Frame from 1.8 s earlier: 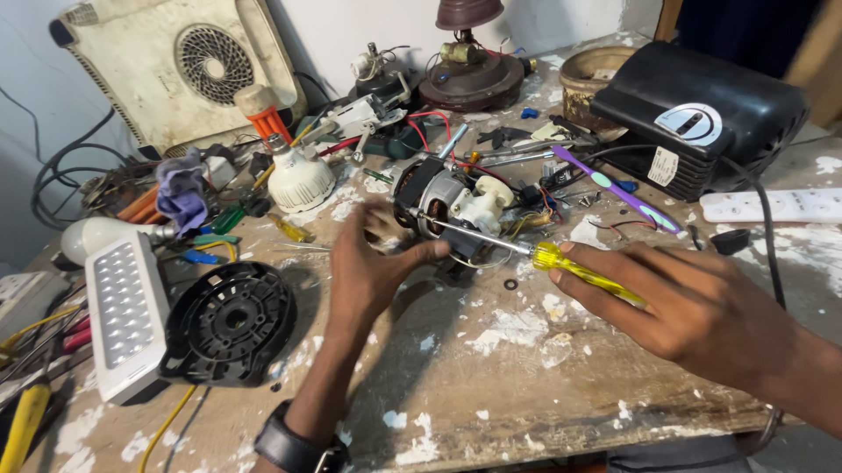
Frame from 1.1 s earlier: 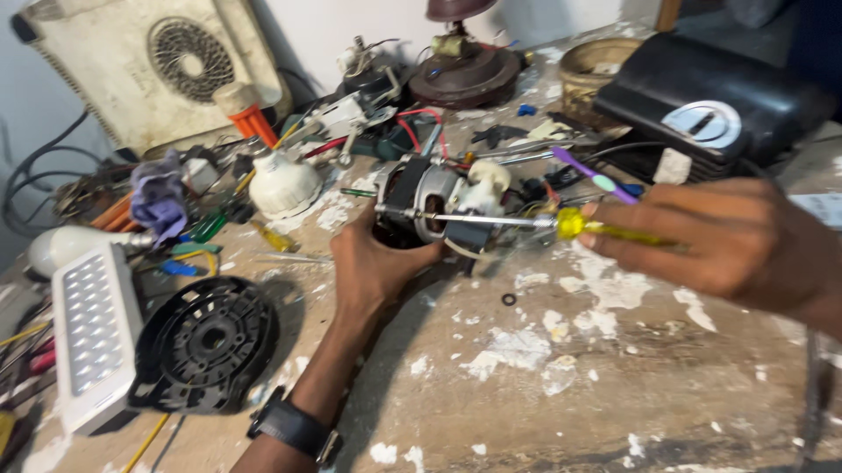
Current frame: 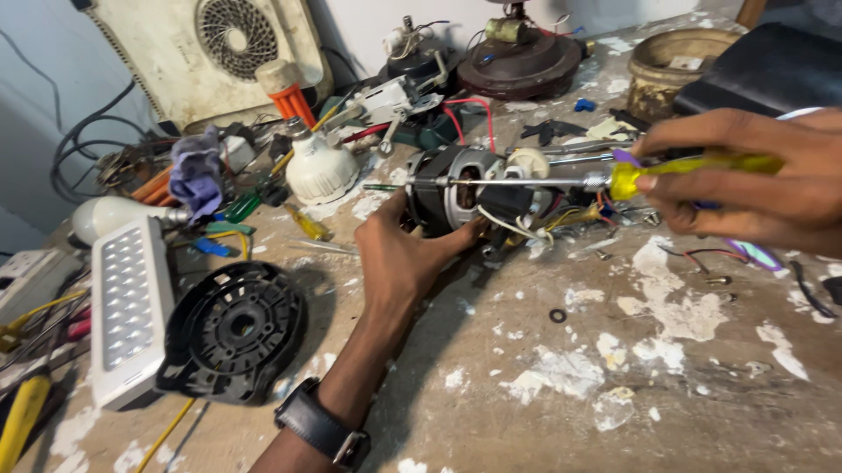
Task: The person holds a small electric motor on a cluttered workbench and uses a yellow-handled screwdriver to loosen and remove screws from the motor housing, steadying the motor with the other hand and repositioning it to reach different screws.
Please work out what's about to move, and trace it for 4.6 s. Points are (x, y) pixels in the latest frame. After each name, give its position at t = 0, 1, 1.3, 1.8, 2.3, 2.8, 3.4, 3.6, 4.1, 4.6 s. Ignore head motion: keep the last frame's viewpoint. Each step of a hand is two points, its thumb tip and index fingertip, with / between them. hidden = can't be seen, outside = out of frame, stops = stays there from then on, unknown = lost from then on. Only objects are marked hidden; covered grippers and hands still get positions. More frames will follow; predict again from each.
yellow-handled screwdriver: (616, 180) (602, 199) (603, 206) (608, 206) stops
left hand: (473, 223)/(436, 207) (471, 220)/(426, 192) (474, 228)/(427, 196) (476, 228)/(418, 187) (475, 231)/(416, 188) (474, 233)/(412, 189) (477, 233)/(416, 190) (476, 234)/(412, 189) (474, 235)/(413, 191) (475, 233)/(421, 189)
right hand: (679, 222)/(652, 194) (665, 240)/(634, 211) (668, 239)/(633, 216) (659, 236)/(650, 192) (663, 260)/(651, 209) (670, 246)/(648, 201) (670, 247)/(644, 197) (671, 241)/(667, 201) (672, 247)/(669, 194) (666, 251)/(671, 179)

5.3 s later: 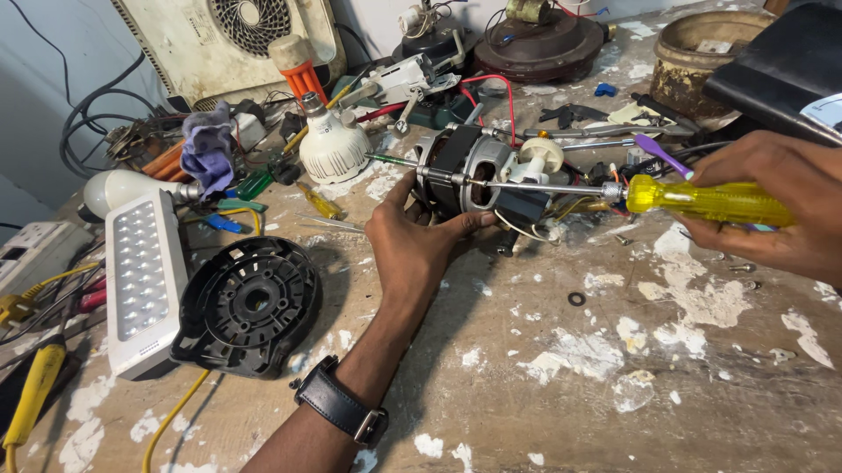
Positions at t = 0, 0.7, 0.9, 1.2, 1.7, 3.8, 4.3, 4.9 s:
yellow-handled screwdriver: (630, 193) (629, 188) (630, 177) (628, 197) (629, 189) (610, 215) (617, 208) (618, 208)
left hand: (487, 218)/(421, 170) (488, 216)/(430, 170) (486, 219)/(417, 172) (484, 216)/(424, 173) (486, 217)/(424, 174) (286, 382)/outside (489, 240)/(427, 129) (486, 227)/(445, 152)
right hand: (683, 224)/(692, 176) (695, 213)/(700, 177) (696, 208)/(684, 154) (690, 215)/(700, 169) (681, 226)/(679, 182) (650, 248)/(664, 200) (654, 236)/(688, 202) (655, 237)/(688, 201)

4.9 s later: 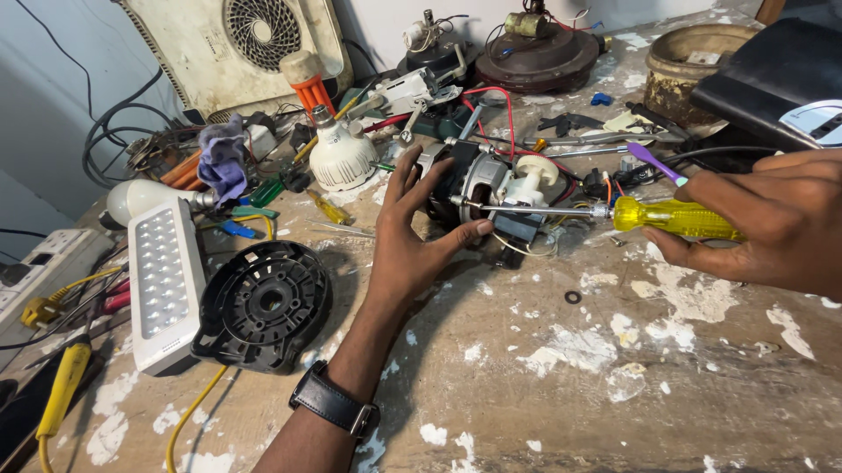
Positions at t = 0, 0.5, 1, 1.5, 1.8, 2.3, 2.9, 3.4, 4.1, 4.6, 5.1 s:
yellow-handled screwdriver: (617, 213) (622, 203) (626, 209) (628, 216) (630, 217) (617, 224) (621, 227) (612, 235) stops
left hand: (488, 231)/(448, 160) (478, 216)/(451, 172) (478, 215)/(455, 173) (479, 213)/(456, 171) (479, 213)/(456, 171) (479, 217)/(453, 173) (478, 218)/(452, 174) (475, 220)/(457, 182) (473, 220)/(460, 188) (479, 224)/(479, 199) (474, 216)/(477, 195)
right hand: (653, 240)/(685, 205) (655, 229)/(682, 207) (661, 237)/(680, 209) (658, 238)/(682, 226) (662, 234)/(687, 230) (660, 240)/(676, 246) (665, 238)/(664, 243) (663, 280)/(643, 215) (652, 262)/(621, 225) (641, 243)/(629, 225) (661, 262)/(641, 237)

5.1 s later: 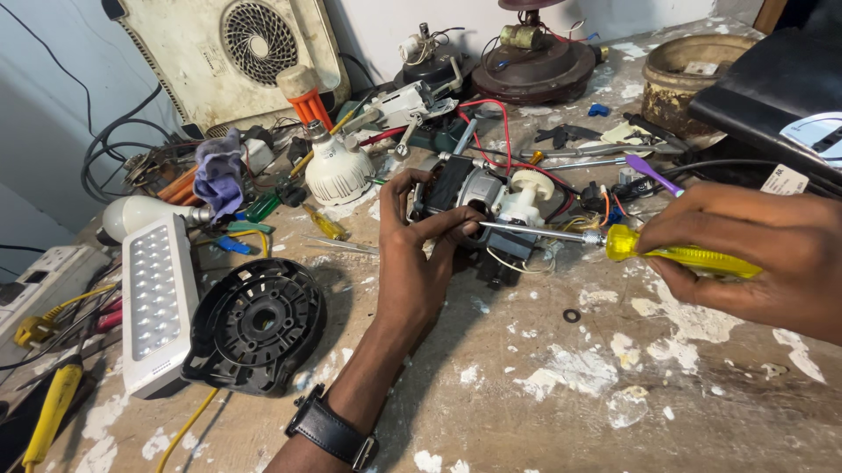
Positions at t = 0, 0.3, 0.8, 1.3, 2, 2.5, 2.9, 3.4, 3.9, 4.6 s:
right hand: (663, 274)/(642, 249) (654, 263)/(638, 242) (654, 307)/(629, 259) (681, 285)/(654, 249) (654, 290)/(634, 241) (651, 290)/(636, 248) (663, 279)/(646, 248) (651, 283)/(642, 240) (649, 271)/(651, 244) (659, 293)/(644, 261)

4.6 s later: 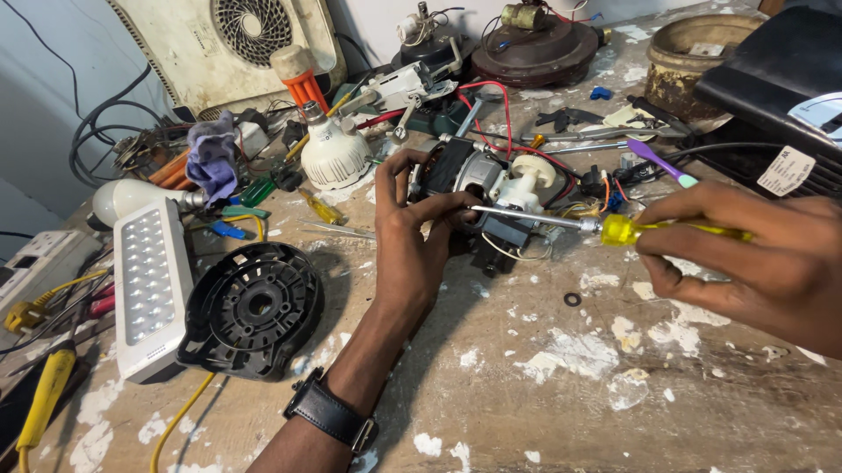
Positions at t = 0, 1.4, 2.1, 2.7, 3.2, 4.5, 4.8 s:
yellow-handled screwdriver: (606, 229) (605, 237) (608, 231) (602, 239) (589, 236) (611, 232) (610, 232)
left hand: (470, 218)/(474, 196) (472, 221)/(466, 202) (469, 219)/(473, 198) (466, 216)/(475, 198) (468, 209)/(473, 182) (473, 219)/(454, 169) (473, 219)/(455, 171)
right hand: (658, 279)/(643, 247) (666, 253)/(657, 241) (669, 278)/(660, 245) (705, 298)/(651, 268) (672, 297)/(643, 266) (683, 283)/(655, 255) (674, 278)/(660, 249)

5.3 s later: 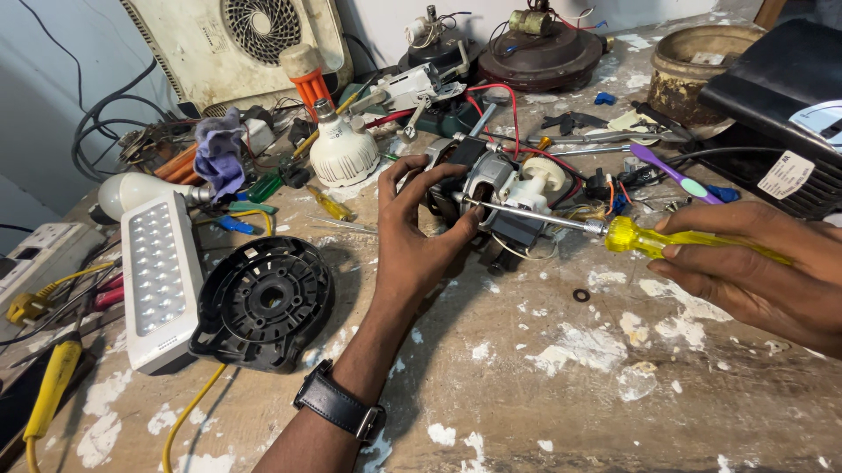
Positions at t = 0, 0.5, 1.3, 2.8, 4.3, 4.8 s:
yellow-handled screwdriver: (612, 233) (608, 232) (611, 231) (593, 248) (600, 239) (599, 239)
left hand: (476, 218)/(459, 173) (475, 217)/(460, 178) (480, 217)/(473, 188) (481, 215)/(473, 194) (483, 212)/(477, 194) (483, 215)/(485, 192)
right hand: (668, 275)/(667, 249) (670, 280)/(658, 243) (669, 257)/(670, 231) (671, 303)/(638, 270) (660, 297)/(658, 255) (663, 297)/(655, 257)

